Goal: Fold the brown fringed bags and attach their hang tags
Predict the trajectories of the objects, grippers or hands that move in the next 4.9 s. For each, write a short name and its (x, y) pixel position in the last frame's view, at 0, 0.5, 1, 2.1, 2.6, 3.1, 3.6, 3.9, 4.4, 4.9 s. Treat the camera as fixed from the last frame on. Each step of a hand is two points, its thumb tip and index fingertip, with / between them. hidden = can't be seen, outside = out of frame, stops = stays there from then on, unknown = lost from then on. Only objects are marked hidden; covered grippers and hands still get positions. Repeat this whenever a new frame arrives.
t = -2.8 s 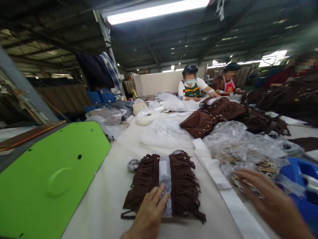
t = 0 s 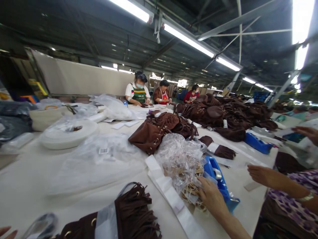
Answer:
brown fringed bag: (112, 219) (112, 219) (112, 219) (112, 219) (112, 219) (112, 219) outside outside outside outside
brown cardboard hang tag: hidden hidden (216, 179) (190, 183) (155, 215) (116, 199) (85, 186) (83, 189) (81, 190) (77, 192)
coiled plastic-wrapped bag strap: (41, 227) (41, 227) (41, 227) (41, 227) (41, 227) (41, 227) (52, 219) (48, 218) (36, 222) (20, 226)
right hand: (202, 188)/(197, 179) (209, 177)/(204, 172) (219, 174)/(212, 168) (189, 177)/(187, 171) (162, 194)/(164, 179) outside (59, 219)/(58, 228) (67, 219)/(64, 230) (65, 220)/(66, 230) (58, 226)/(58, 236)

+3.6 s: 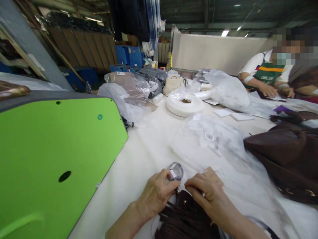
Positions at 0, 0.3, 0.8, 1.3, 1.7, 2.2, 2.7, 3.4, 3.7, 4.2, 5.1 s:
brown fringed bag: (194, 220) (185, 216) (187, 218) (186, 220) (190, 221) (185, 221) (183, 230) (180, 229) (180, 229) (185, 229) (203, 229)
brown cardboard hang tag: (213, 177) (202, 172) (201, 171) (199, 171) (199, 172) (197, 171) (199, 175) (195, 175) (195, 176) (194, 179) (189, 185)
left hand: (173, 188)/(180, 184) (173, 187)/(178, 182) (171, 187)/(175, 184) (169, 187)/(175, 183) (174, 190)/(172, 196) (167, 187)/(166, 196) (166, 197)/(166, 201) (160, 185)/(158, 193) (161, 182)/(160, 189) (167, 188)/(170, 184) (161, 179)/(161, 180)
right hand: (188, 187)/(185, 193) (187, 188)/(184, 194) (186, 187)/(185, 195) (181, 187)/(180, 194) (180, 187)/(179, 194) (179, 187)/(170, 186) (177, 193)/(170, 193) (177, 190)/(170, 188) (173, 187)/(170, 192) (173, 185)/(173, 191) (192, 188)/(185, 181)

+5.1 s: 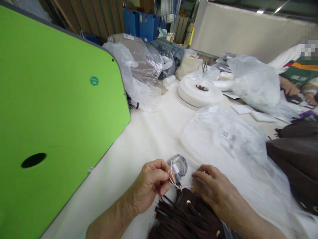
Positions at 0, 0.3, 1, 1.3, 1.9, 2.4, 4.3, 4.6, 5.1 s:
brown fringed bag: (189, 219) (189, 219) (189, 219) (189, 219) (189, 219) (189, 219) outside outside outside
brown cardboard hang tag: (201, 188) (199, 185) outside outside (176, 227) (159, 208) (150, 174) stops
coiled plastic-wrapped bag strap: (177, 166) (177, 166) (177, 166) (177, 166) (177, 166) (177, 166) (216, 199) (223, 218) (215, 218)
left hand: (169, 177)/(168, 177) (164, 171)/(164, 170) (158, 177)/(164, 181) (156, 206)/(160, 210) outside/(179, 236) (157, 222)/(156, 208) (205, 185)/(212, 181) (204, 210)/(223, 202) (196, 210)/(211, 198)
right hand: (199, 188)/(191, 179) (198, 184)/(203, 189) outside/(190, 226) outside/(172, 232) (179, 238)/(176, 228) outside/(172, 214) unknown

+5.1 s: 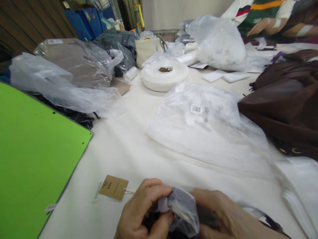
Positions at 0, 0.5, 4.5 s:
brown fringed bag: (211, 229) (218, 237) hidden
coiled plastic-wrapped bag strap: (180, 211) (189, 230) hidden
left hand: (161, 209)/(169, 193) (174, 234)/(187, 228) unknown
right hand: (193, 223)/(185, 228) (186, 213)/(177, 226) (199, 219)/(189, 202)

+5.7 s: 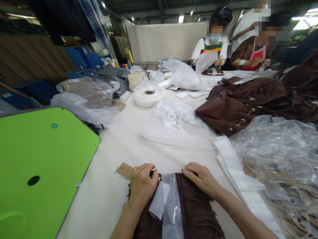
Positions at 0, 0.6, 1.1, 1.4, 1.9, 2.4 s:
brown fringed bag: (171, 209) (171, 213) (171, 229) (171, 236) (172, 231) (170, 227)
left hand: (153, 169)/(155, 170) (153, 170)/(155, 167) (156, 209)/(163, 205) (160, 203)/(164, 208) (163, 198)/(162, 189) (158, 171)/(160, 164)
right hand: (183, 168)/(186, 178) (184, 177)/(177, 168) (176, 220)/(175, 205) (177, 219)/(176, 206) (179, 210)/(177, 195) (174, 213)/(168, 196)

